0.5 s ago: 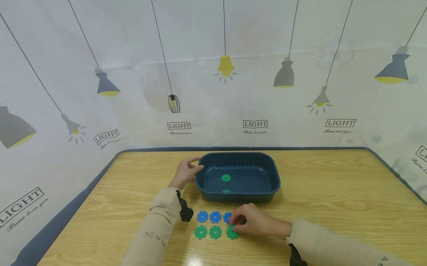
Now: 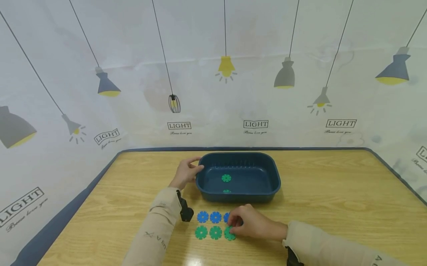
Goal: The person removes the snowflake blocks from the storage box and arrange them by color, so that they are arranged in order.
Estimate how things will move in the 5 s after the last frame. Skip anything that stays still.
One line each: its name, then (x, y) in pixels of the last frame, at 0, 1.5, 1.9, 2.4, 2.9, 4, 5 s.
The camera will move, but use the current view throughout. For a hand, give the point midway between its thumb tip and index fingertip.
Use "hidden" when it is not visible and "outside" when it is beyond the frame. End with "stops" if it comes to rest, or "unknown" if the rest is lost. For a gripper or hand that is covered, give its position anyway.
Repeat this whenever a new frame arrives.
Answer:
right hand: (229, 226) (230, 176) (226, 170) (225, 169) (225, 174) (228, 180) (234, 176)

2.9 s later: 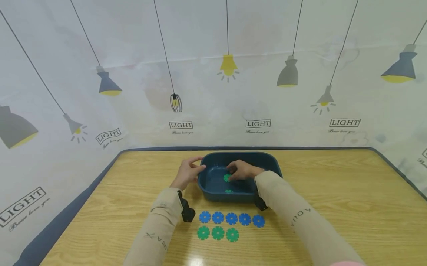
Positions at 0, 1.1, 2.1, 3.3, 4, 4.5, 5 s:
green snowflake block: (228, 178) (229, 182) (236, 181) (249, 231) (247, 234) stops
right hand: (227, 173) (230, 180) (236, 176) (247, 222) (245, 225) (246, 227) (244, 207)

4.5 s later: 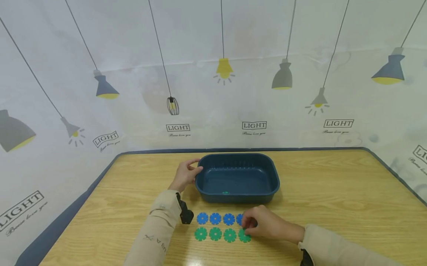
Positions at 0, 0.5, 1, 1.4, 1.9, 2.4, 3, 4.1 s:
right hand: (243, 227) (241, 207) (246, 180) (243, 182) (245, 187) (239, 189) (228, 187) (226, 183)

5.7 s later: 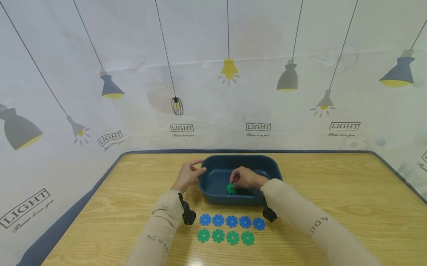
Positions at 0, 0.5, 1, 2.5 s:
green snowflake block: (231, 188) (237, 184) (253, 203) (263, 237)
right hand: (233, 183) (237, 178) (253, 195) (260, 229)

